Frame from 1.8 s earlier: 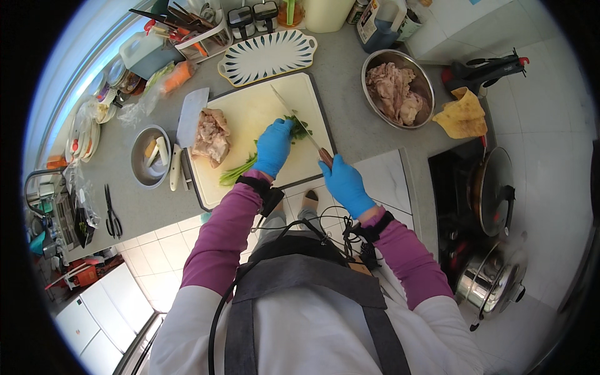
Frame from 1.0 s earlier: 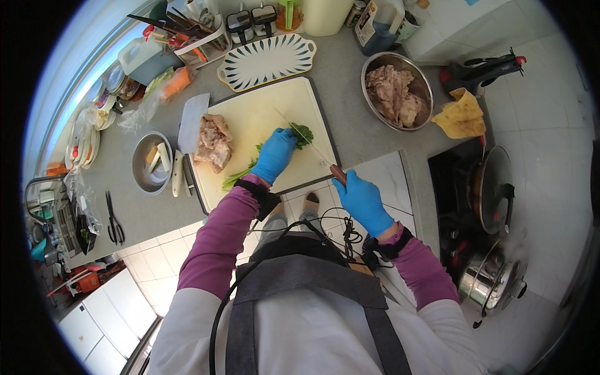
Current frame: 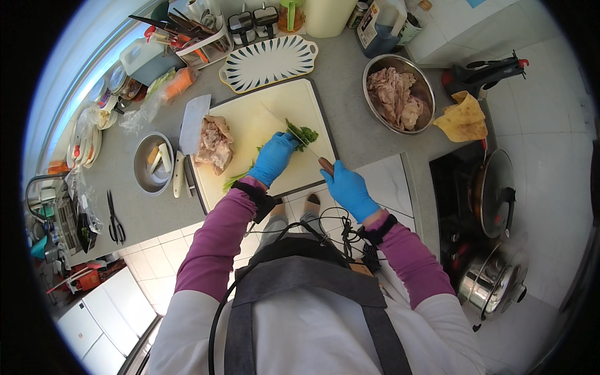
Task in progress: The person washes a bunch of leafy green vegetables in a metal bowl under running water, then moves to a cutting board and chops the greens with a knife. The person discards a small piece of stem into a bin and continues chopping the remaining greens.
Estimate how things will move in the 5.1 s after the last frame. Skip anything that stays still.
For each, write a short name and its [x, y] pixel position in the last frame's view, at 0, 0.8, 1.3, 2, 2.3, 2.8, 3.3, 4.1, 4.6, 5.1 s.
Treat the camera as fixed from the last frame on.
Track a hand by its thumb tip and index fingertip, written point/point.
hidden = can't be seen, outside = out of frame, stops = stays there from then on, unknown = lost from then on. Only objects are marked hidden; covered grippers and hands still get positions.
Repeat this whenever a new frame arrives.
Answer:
left hand: [293, 149]/[296, 143] [292, 152]/[296, 145] [289, 153]/[294, 146] [289, 152]/[291, 147] [287, 152]/[291, 146] [289, 158]/[289, 151] [285, 153]/[288, 150] [284, 153]/[291, 148] [286, 152]/[291, 148] [280, 157]/[290, 148]
right hand: [323, 172]/[337, 172] [324, 176]/[338, 176] [329, 180]/[344, 179] [327, 173]/[340, 173] [330, 183]/[345, 180] [326, 181]/[340, 179] [324, 179]/[339, 177] [325, 178]/[341, 177] [323, 182]/[338, 180] [321, 177]/[336, 175]

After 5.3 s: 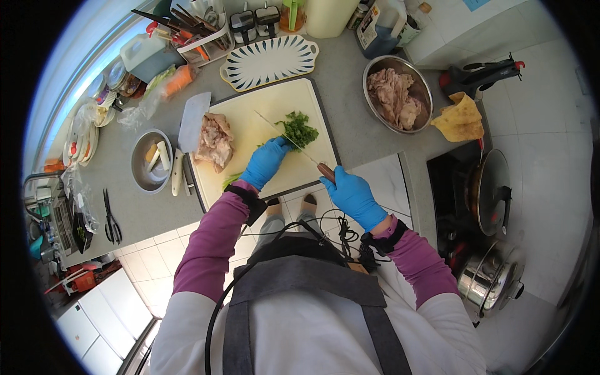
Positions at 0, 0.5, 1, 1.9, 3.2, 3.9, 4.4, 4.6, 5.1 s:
wooden-handled cleaver: [295, 145] [297, 136] [297, 144] [291, 142] [295, 149] [293, 146] [286, 146] [285, 138] [288, 150]
left hand: [280, 155]/[291, 146] [286, 157]/[286, 152] [280, 161]/[275, 160] [282, 157]/[284, 155] [283, 155]/[281, 150] [279, 156]/[277, 152] stops
right hand: [323, 179]/[339, 177] [317, 168]/[331, 167] [323, 178]/[337, 177] [313, 174]/[328, 173] [321, 184]/[335, 183] [318, 179]/[332, 177] [309, 178]/[324, 178] [305, 168]/[319, 167] [313, 182]/[328, 181]

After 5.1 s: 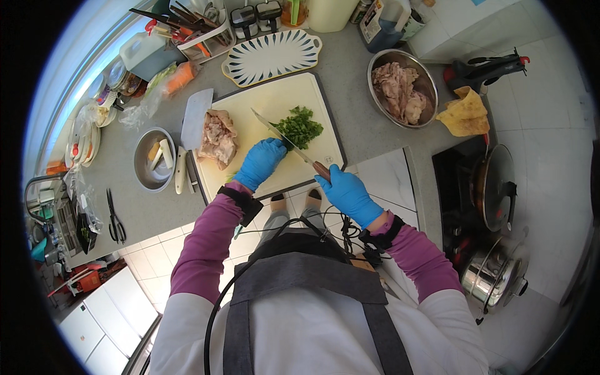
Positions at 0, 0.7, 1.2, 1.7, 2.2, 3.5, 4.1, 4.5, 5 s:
wooden-handled cleaver: [292, 145] [290, 141] [288, 139] [289, 142] [291, 148] [290, 142] [288, 141] [293, 142] [280, 141]
left hand: [283, 155]/[282, 151] [274, 168]/[275, 164] [264, 166]/[261, 158] [280, 158]/[277, 154] [282, 155]/[283, 150] [282, 157]/[281, 152] [278, 159]/[281, 154] stops
right hand: [318, 178]/[333, 176] [315, 173]/[330, 171] [312, 170]/[325, 169] [318, 174]/[332, 170] [322, 180]/[336, 175] [318, 177]/[333, 173] [315, 174]/[330, 171] [319, 174]/[334, 171] [308, 172]/[322, 169]

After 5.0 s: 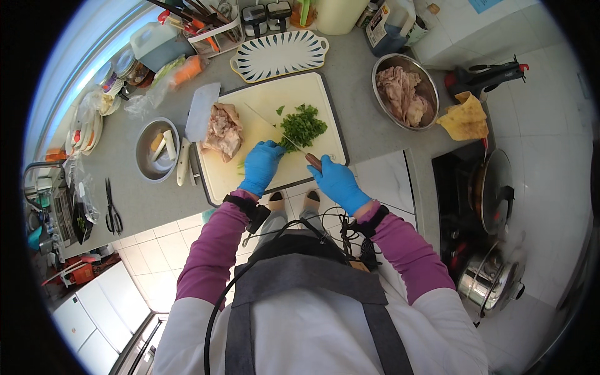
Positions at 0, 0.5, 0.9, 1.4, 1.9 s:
wooden-handled cleaver: [285, 137] [307, 124] [317, 112] [317, 130] [319, 151]
bunch of leafy greens: [261, 157] [258, 165] [279, 175] stops
left hand: [280, 156]/[283, 152] [270, 158]/[270, 148] [285, 156]/[302, 132] [266, 141]/[270, 118] [312, 145]/[334, 129]
right hand: [311, 168]/[325, 167] [328, 160]/[341, 161] [332, 149]/[337, 154] [348, 164]/[359, 163] [357, 167]/[359, 165]

